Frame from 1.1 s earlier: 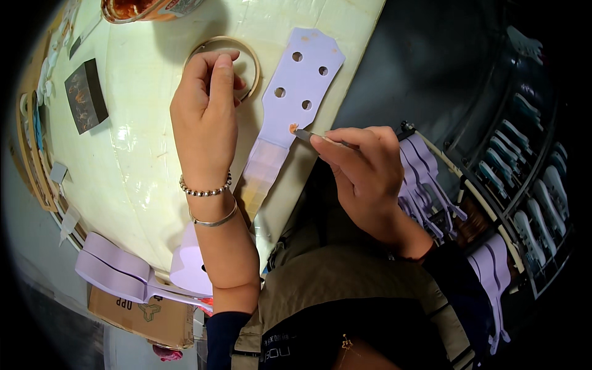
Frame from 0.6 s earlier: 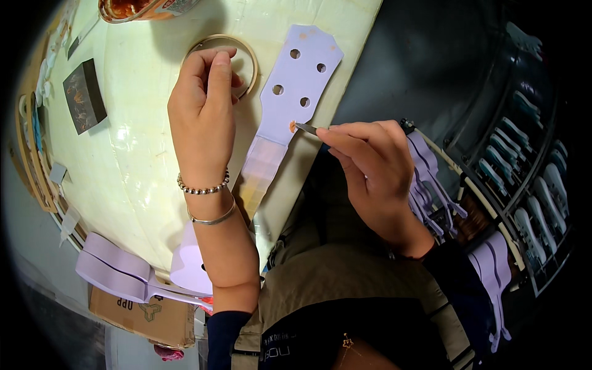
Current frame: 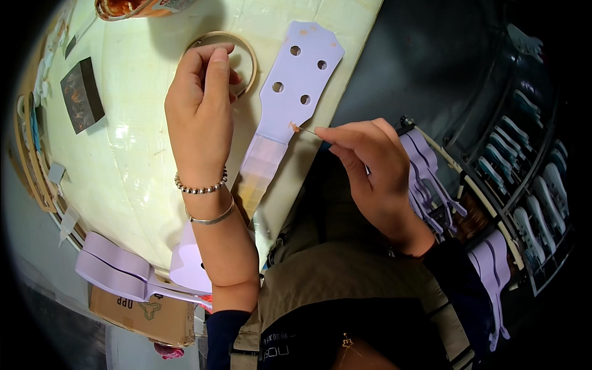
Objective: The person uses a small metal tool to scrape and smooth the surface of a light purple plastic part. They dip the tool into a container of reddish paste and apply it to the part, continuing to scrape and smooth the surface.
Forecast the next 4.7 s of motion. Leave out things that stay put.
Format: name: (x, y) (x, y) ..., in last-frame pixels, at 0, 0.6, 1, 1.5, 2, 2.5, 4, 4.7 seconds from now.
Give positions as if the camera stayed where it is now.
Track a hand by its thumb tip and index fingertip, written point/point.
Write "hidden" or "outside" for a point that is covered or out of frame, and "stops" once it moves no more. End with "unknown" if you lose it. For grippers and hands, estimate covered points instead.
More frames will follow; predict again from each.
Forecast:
small metal scraper tool: (309, 131) (308, 103) (132, 112) (104, 86) (103, 6) hidden (338, 111) (306, 122)
left hand: (221, 51)/(233, 54) (214, 58)/(222, 61) (108, 107)/(64, 139) (119, 90)/(83, 109) (120, 85)/(64, 123) (217, 6)/outside (159, 52)/(131, 52) unknown
right hand: (336, 147)/(323, 133) (327, 127)/(309, 101) (145, 114)/(139, 108) (125, 83)/(111, 82) outside outside (354, 127)/(348, 109) (329, 143)/(317, 125)

